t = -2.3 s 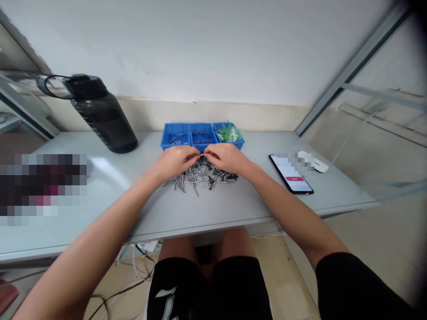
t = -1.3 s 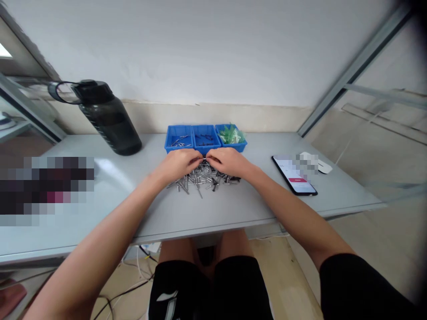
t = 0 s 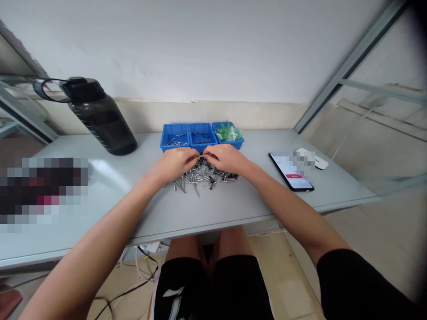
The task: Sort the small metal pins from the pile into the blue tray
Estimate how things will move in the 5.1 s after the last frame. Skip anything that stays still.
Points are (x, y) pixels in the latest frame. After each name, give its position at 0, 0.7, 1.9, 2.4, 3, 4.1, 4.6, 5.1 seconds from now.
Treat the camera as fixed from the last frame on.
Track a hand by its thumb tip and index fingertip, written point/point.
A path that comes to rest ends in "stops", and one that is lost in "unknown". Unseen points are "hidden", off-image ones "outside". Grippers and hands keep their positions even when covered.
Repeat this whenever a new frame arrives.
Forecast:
silver metal pin: (202, 156) (202, 152) (201, 155) (201, 150) (177, 143) hidden hidden hidden
left hand: (198, 159)/(198, 160) (193, 154)/(195, 155) (200, 157)/(198, 157) (194, 153)/(196, 154) (172, 146)/(171, 149) (192, 155)/(193, 154) (198, 162)/(201, 161) (197, 161)/(197, 164)
right hand: (206, 157)/(205, 159) (210, 152)/(209, 154) (205, 155)/(206, 158) (209, 150)/(207, 152) (211, 165)/(209, 166) (210, 169)/(210, 172) (206, 162)/(204, 165) (202, 160)/(201, 157)

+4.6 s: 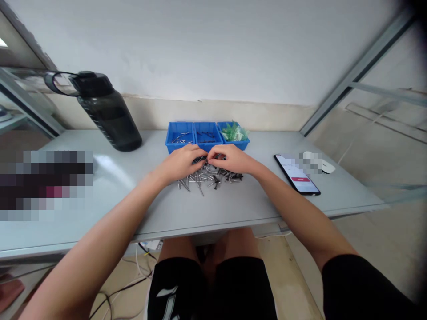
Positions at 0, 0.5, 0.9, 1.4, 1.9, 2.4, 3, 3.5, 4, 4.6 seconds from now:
right hand: (212, 161)/(210, 163) (208, 158)/(207, 156) (207, 159)/(207, 158) (210, 161)/(211, 164) (209, 160)/(210, 163) (209, 161)/(212, 164) (209, 162)/(211, 165) (209, 162)/(211, 165) (208, 161)/(213, 165) (209, 156)/(207, 155)

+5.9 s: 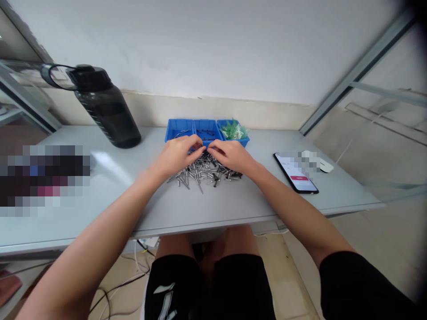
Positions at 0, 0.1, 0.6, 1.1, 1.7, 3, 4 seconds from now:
small dark metal pin: (207, 148) (207, 151) (206, 153) (209, 150) (207, 150) (206, 153) (215, 136)
left hand: (203, 150)/(202, 149) (203, 154)/(201, 154) (205, 158)/(202, 155) (205, 154)/(205, 150) (201, 154)/(203, 154) (200, 151)/(201, 152) (201, 157)/(200, 158)
right hand: (209, 151)/(209, 152) (209, 151)/(208, 153) (206, 156)/(209, 160) (209, 151)/(212, 155) (210, 150)/(211, 153) (212, 157)/(209, 158) (218, 149)/(214, 137)

